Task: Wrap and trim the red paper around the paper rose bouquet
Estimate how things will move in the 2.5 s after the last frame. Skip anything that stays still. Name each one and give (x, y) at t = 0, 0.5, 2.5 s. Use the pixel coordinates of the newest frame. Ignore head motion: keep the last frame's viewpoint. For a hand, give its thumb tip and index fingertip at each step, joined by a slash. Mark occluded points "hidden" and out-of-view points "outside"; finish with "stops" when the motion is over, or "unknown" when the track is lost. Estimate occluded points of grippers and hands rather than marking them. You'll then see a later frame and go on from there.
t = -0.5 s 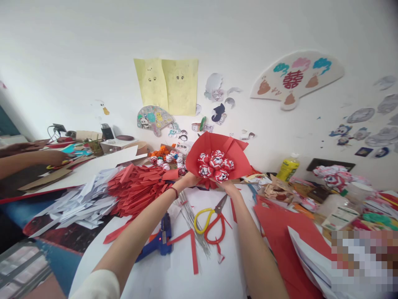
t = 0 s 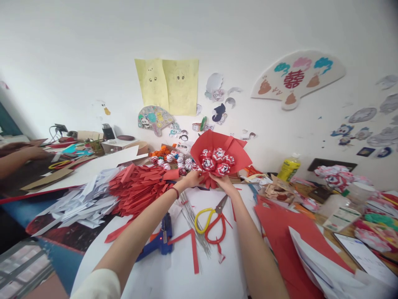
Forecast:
left hand: (206, 177)/(203, 176) (202, 175)/(202, 171) (197, 180)/(196, 177)

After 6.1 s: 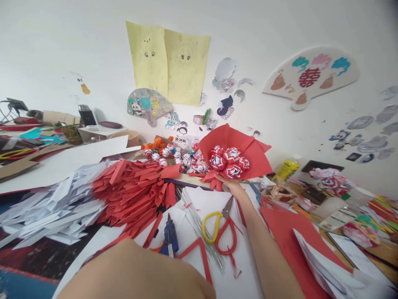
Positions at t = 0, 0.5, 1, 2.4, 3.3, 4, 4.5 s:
paper rose bouquet in red wrapping: (231, 159) (242, 139) (255, 135) (256, 133) (251, 134) (269, 128) (283, 127)
right hand: (217, 175)/(218, 169) (225, 153)/(225, 153) unknown

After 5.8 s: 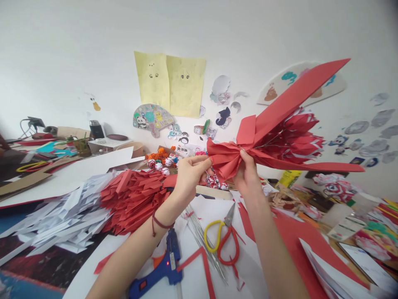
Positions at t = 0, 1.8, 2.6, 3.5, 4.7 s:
paper rose bouquet in red wrapping: (272, 140) (222, 163) (225, 165) (221, 163) (225, 147)
left hand: (215, 159)/(214, 162) (176, 141)/(181, 144) (176, 141)/(181, 145) (178, 143)/(183, 147) (182, 146)/(186, 150)
right hand: (241, 150)/(235, 143) (211, 179)/(211, 175) (211, 181)/(212, 176) (206, 182)/(207, 181) (217, 151)/(215, 151)

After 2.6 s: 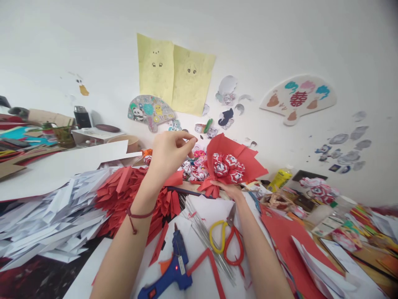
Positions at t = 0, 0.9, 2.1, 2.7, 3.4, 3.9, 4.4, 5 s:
paper rose bouquet in red wrapping: (229, 166) (225, 164) (235, 149) (256, 152) (308, 171) (314, 173) (341, 176) (301, 155)
scissors with yellow and red handles: (228, 231) (228, 231) (228, 231) (228, 231) (228, 231) (228, 231) (233, 227) (219, 156)
left hand: (197, 140)/(199, 144) (198, 143)/(200, 147) (201, 146)/(202, 150) (193, 223)/(177, 239) (162, 261)/(162, 257) (176, 265)/(168, 283) (231, 240)/(231, 239) (228, 174)/(220, 165)
right hand: (214, 181)/(214, 176) (210, 183)/(209, 181) (227, 152)/(223, 152) (253, 147)/(247, 148) (283, 153)/(269, 153) (290, 153)/(276, 152) (312, 154)/(298, 151) (296, 150)/(289, 145)

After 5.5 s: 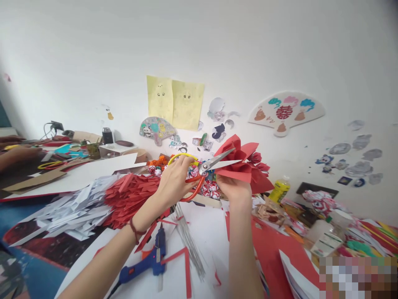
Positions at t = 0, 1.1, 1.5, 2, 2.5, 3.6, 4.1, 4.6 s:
scissors with yellow and red handles: (199, 169) (192, 168) stops
left hand: (198, 177)/(196, 163) (194, 174)/(191, 164) (193, 175)/(188, 166) (190, 175)/(188, 166) (187, 174)/(186, 167) (191, 174)/(187, 164) (189, 174)/(185, 167) (192, 177)/(186, 166)
right hand: (239, 159)/(235, 154) (233, 157)/(230, 156) (232, 157)/(230, 156) (233, 158)/(231, 156) (234, 159)/(231, 158) (229, 159)/(228, 158) stops

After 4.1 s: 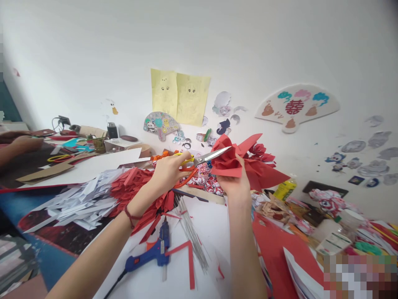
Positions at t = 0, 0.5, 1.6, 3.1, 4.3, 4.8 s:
paper rose bouquet in red wrapping: (246, 163) (249, 163) (244, 162) (240, 160) (257, 165) (281, 149)
scissors with yellow and red handles: (195, 162) (195, 162) (193, 160) (193, 160) (202, 161) (196, 197)
left hand: (193, 169)/(189, 161) (196, 172)/(190, 161) (191, 169)/(187, 159) (194, 167)/(189, 159) (203, 167)/(199, 162) (197, 200)/(189, 196)
right hand: (235, 154)/(233, 155) (236, 154)/(236, 155) (234, 154)/(233, 153) (227, 154)/(226, 152) (241, 157)/(239, 158) (250, 158)/(250, 156)

